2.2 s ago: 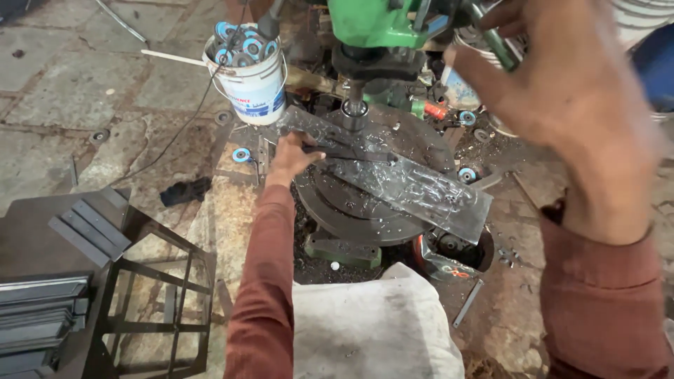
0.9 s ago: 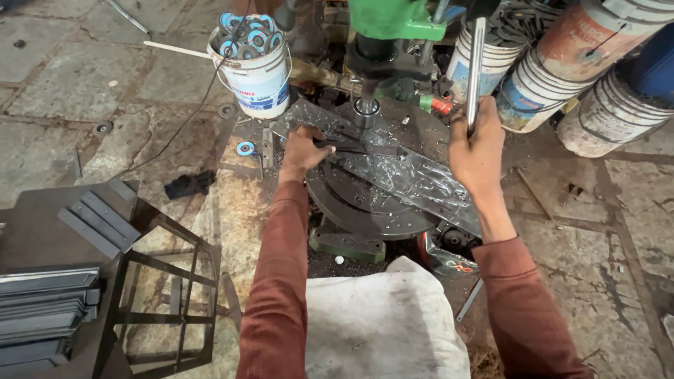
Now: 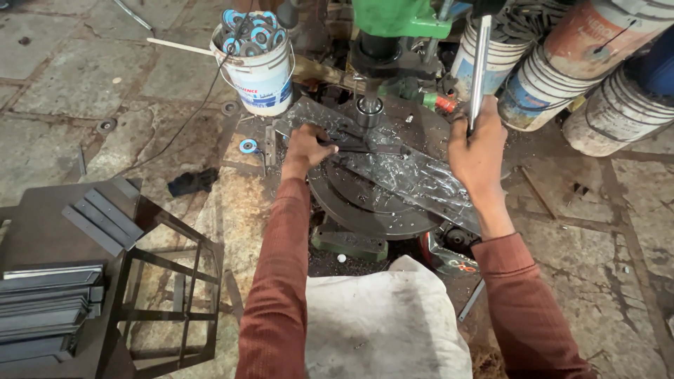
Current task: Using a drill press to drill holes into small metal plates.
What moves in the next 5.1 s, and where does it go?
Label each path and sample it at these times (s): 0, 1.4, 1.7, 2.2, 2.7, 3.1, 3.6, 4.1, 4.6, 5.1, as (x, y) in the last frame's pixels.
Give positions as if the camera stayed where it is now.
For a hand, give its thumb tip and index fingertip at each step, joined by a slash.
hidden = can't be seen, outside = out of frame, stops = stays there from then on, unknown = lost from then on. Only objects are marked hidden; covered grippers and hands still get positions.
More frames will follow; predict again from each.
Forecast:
chrome drill press feed lever: (479, 72) (476, 71) (476, 70) (475, 70) (475, 70) (474, 70) (471, 66) (470, 63) stops
left hand: (335, 148)/(327, 139) (335, 149)/(329, 142) (336, 150)/(329, 142) (334, 149)/(328, 141) (323, 144)/(327, 140) (317, 147)/(321, 142) (304, 156)/(323, 141) (305, 155)/(322, 143) (308, 150)/(323, 142) (312, 151)/(323, 141)
right hand: (466, 116)/(469, 108) (464, 114)/(467, 102) (464, 114)/(467, 102) (463, 111)/(467, 96) (460, 108)/(465, 96) (460, 106)/(466, 98) (457, 102)/(463, 93) (456, 103)/(463, 95) (456, 101)/(462, 91) (454, 99)/(462, 89)

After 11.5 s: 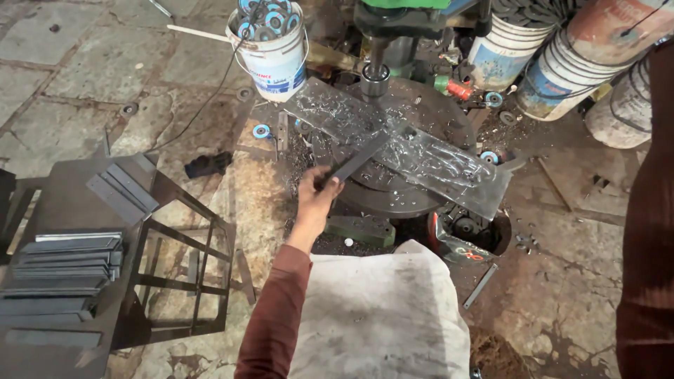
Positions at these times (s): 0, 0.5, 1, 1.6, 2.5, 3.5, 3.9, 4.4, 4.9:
chrome drill press feed lever: hidden hidden hidden (492, 40) (482, 51) stops
small dark metal strip: (355, 161) (355, 150) (354, 147) (359, 142) (355, 145) stops
left hand: (335, 178)/(328, 169) (349, 172)/(344, 159) stops

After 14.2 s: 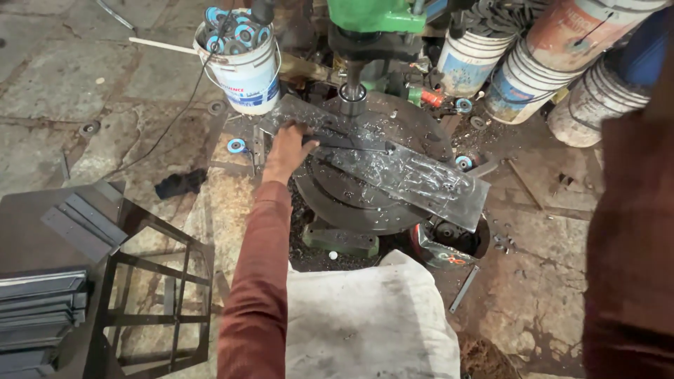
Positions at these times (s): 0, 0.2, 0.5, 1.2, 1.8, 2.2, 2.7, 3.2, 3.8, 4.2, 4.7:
chrome drill press feed lever: hidden hidden (475, 59) (458, 57) stops

